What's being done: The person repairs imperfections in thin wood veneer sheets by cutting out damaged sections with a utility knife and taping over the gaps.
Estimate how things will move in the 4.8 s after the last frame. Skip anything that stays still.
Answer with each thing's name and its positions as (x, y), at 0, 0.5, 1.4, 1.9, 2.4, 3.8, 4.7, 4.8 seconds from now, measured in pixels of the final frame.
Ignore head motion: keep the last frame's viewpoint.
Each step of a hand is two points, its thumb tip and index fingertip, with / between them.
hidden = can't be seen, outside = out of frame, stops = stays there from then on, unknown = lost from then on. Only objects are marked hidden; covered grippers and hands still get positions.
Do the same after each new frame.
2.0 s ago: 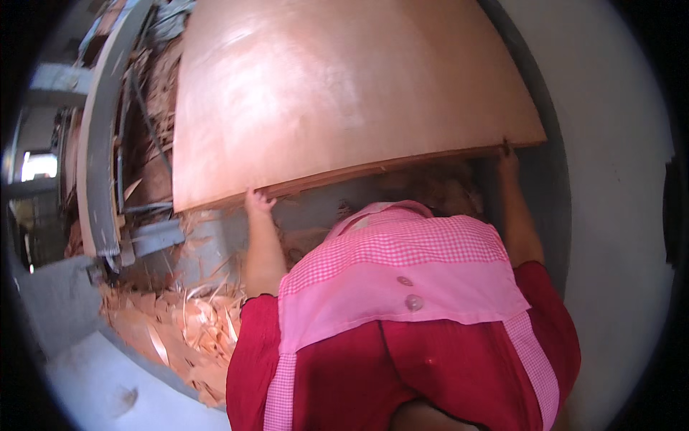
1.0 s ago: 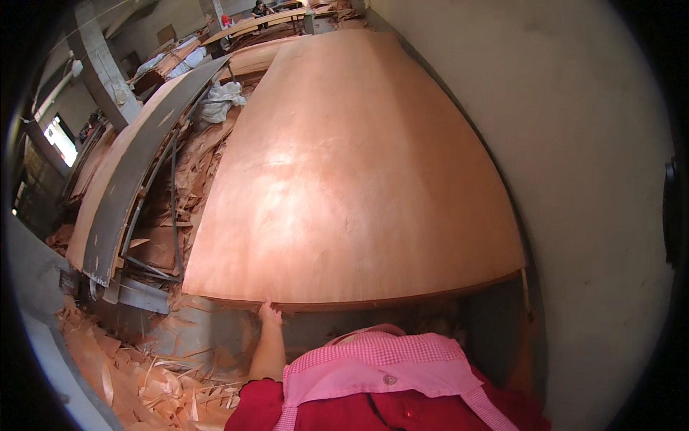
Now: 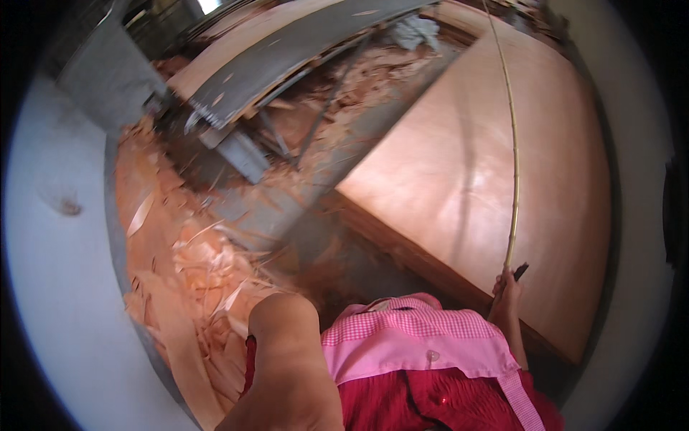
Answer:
long bamboo stick: (514, 135) (332, 81) (176, 81) (175, 78) (188, 65) (178, 51) (209, 86) (206, 84)
black utility knife: (519, 273) (350, 150) (180, 119) (198, 99) (201, 98) (187, 66) (205, 119) (201, 124)
large veneer sheet with small holes: hidden (201, 70) (201, 70) (201, 70) (201, 70) (185, 51) (216, 61) (214, 61)
left hand: outside (99, 233)/(107, 251) (162, 128)/(167, 130) (159, 109)/(158, 111) (173, 98)/(171, 100) (169, 70)/(169, 71) (178, 120)/(183, 122) (176, 120)/(181, 121)
right hand: (507, 267)/(506, 272) (344, 134)/(343, 140) (177, 120)/(180, 123) (199, 101)/(200, 98) (199, 100)/(201, 97) (184, 62)/(191, 64) (203, 120)/(205, 122) (199, 125)/(199, 127)

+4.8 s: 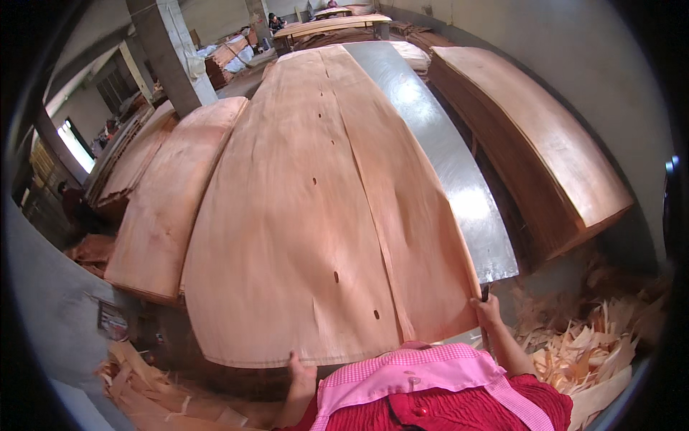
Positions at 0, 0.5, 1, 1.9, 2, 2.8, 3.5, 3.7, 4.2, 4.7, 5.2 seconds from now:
long bamboo stick: (458, 232) (479, 209) (498, 185) (522, 151) (525, 150) (389, 151) (404, 170) (404, 170) (371, 196) (330, 161) (330, 161)
black utility knife: (484, 293) (504, 284) (524, 261) (555, 256) (557, 260) (441, 245) (485, 250) (488, 245) (408, 281) (458, 268) (433, 300)
large veneer sheet with small holes: (321, 194) (344, 176) (378, 160) (410, 155) (414, 151) (372, 157) (388, 183) (386, 184) (368, 175) stops
white tape strip: hidden hidden hidden hidden hidden hidden hidden hidden hidden (388, 313) (421, 305)
left hand: (292, 348)/(301, 342) (311, 326)/(316, 321) (344, 278)/(345, 278) (347, 281)/(347, 282) (346, 282)/(344, 282) (374, 269)/(370, 269) (376, 287)/(371, 284) (377, 284)/(374, 284) (385, 278)/(389, 282) (383, 317)/(376, 317) (433, 322)/(426, 316)
right hand: (472, 300)/(473, 303) (492, 289)/(493, 289) (519, 260)/(517, 270) (550, 264)/(553, 269) (549, 264)/(552, 269) (430, 252)/(432, 255) (488, 252)/(488, 238) (490, 246)/(490, 234) (410, 287)/(403, 278) (458, 269)/(452, 259) (430, 308)/(428, 303)

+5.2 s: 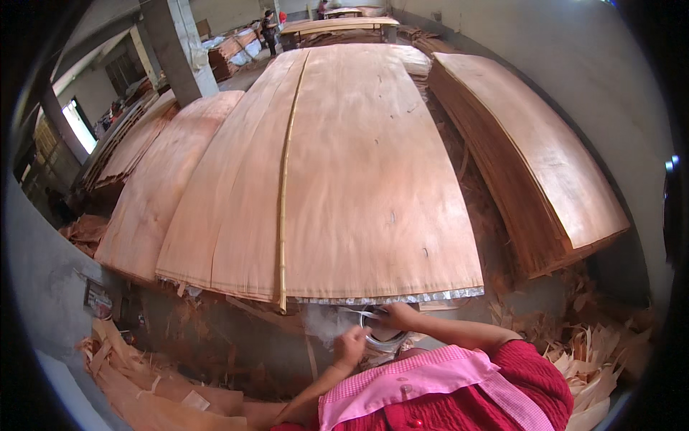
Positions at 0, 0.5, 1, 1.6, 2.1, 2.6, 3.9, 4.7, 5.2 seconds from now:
black utility knife: (381, 311) (460, 329) (393, 332) (387, 321) (383, 330) (429, 375) (436, 383) (493, 345) (472, 377)
white tape strip: (364, 316) (417, 340) (387, 338) (369, 329) (268, 405) (413, 407) (446, 389) (453, 388) (458, 388)
wide tapered veneer scrap: hidden hidden hidden hidden hidden outside outside (489, 375) (458, 395)
left hand: (375, 334)/(370, 327) (376, 344)/(371, 344) (385, 334)/(382, 332) (358, 333)/(357, 335) (320, 387)/(316, 385) (421, 406)/(414, 407) outside (514, 374)/(502, 378) outside
right hand: (377, 319)/(377, 314) (465, 333)/(458, 329) (394, 340)/(394, 340) (379, 326)/(378, 326) (377, 338)/(368, 336) (432, 381)/(433, 379) (440, 389)/(441, 387) (493, 354)/(486, 360) (467, 387)/(462, 388)

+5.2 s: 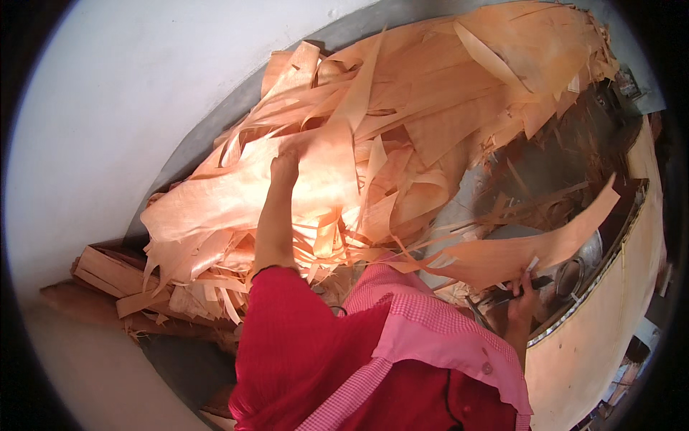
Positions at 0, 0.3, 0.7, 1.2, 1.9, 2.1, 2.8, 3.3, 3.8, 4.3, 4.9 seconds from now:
black utility knife: (527, 286) (514, 269) (501, 286) (530, 315) outside hidden (578, 396) (537, 393) (537, 392) (571, 350) (570, 343)
white tape strip: (532, 265) (518, 247) (502, 270) (532, 292) outside outside (530, 425) (518, 417) (507, 426) hidden hidden
wide tapered veneer scrap: (517, 253) (503, 240) (504, 251) (522, 274) outside hidden (588, 386) (589, 392) stops
long narrow veneer strip: (323, 127) (323, 127) (367, 79) (501, 197) (596, 399) (573, 381) (552, 353) (553, 351) (561, 340) (565, 322) (566, 327)
left hand: (294, 166)/(292, 152) (335, 135)/(335, 127) (377, 72)/(373, 73) unknown
right hand: (527, 272)/(525, 266) (514, 252)/(513, 247) (502, 271)/(501, 268) (532, 303)/(533, 298) outside unknown

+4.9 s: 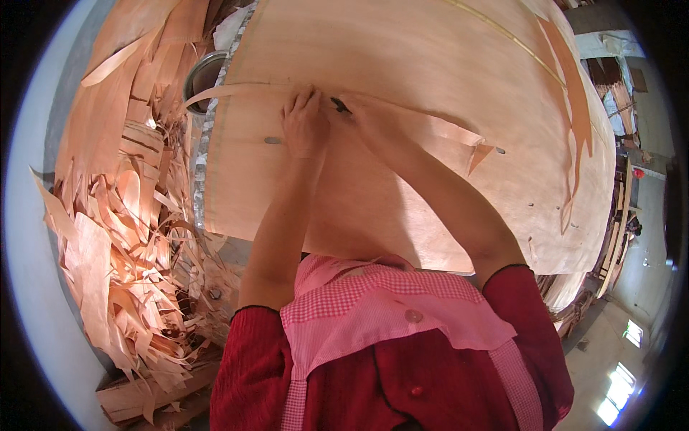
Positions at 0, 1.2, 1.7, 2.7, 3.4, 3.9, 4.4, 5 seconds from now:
black utility knife: (341, 106) (339, 99) (405, 124) (464, 197) (453, 204) (403, 152) (374, 121) (432, 152)
white tape strip: hidden (463, 232) (463, 232) (463, 232) (445, 234) (396, 185) (364, 179) (383, 230)
long narrow veneer strip: (328, 99) (331, 42) (331, 42) (331, 42) (331, 42) (331, 42) (331, 42) (349, 44)
left hand: (318, 103)/(318, 93) (351, 106)/(309, 84) (346, 104)/(313, 86) (361, 117)/(355, 104) (369, 124)/(372, 106) (372, 127)/(385, 111) (345, 123)/(344, 91) (327, 53)/(323, 32)
right hand: (348, 109)/(342, 100) (351, 100)/(336, 93) (410, 134)/(409, 118) (460, 195)/(468, 195) (440, 211)/(439, 209) (388, 134)/(389, 142) (354, 120)/(356, 122) (421, 160)/(434, 168)

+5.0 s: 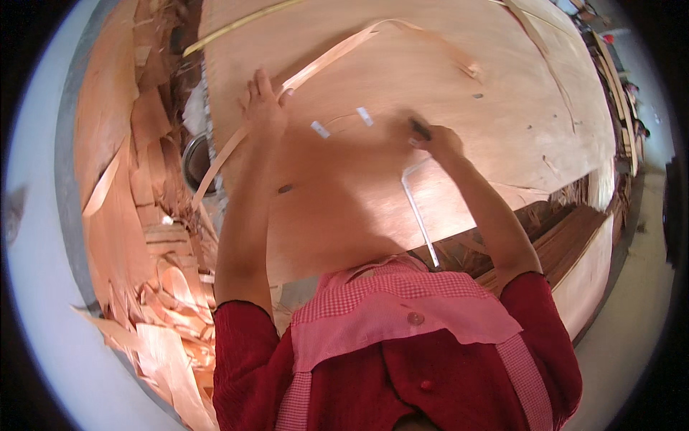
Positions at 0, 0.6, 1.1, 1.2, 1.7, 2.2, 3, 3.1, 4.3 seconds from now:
black utility knife: (420, 129) (346, 162) (311, 164) (299, 183) (314, 168) (275, 189) (339, 154) (334, 152) (335, 180)
long narrow veneer strip: (301, 75) (317, 179) (302, 183) (297, 189) (299, 182) (299, 182) (299, 182) (299, 182) (322, 178)
left hand: (288, 94)/(275, 78) (246, 218)/(250, 203) (277, 207)/(270, 195) (269, 206)/(259, 195) (268, 197)/(262, 188) (264, 197)/(259, 189) (286, 188)/(257, 187) (287, 187)/(256, 186) (287, 184)/(272, 170)
right hand: (414, 141)/(428, 142) (339, 179)/(341, 174) (317, 178)/(315, 167) (312, 188)/(303, 174) (326, 177)/(310, 160) (289, 190)/(280, 179) (347, 146)/(323, 149) (345, 145)/(321, 147) (352, 170)/(349, 164)

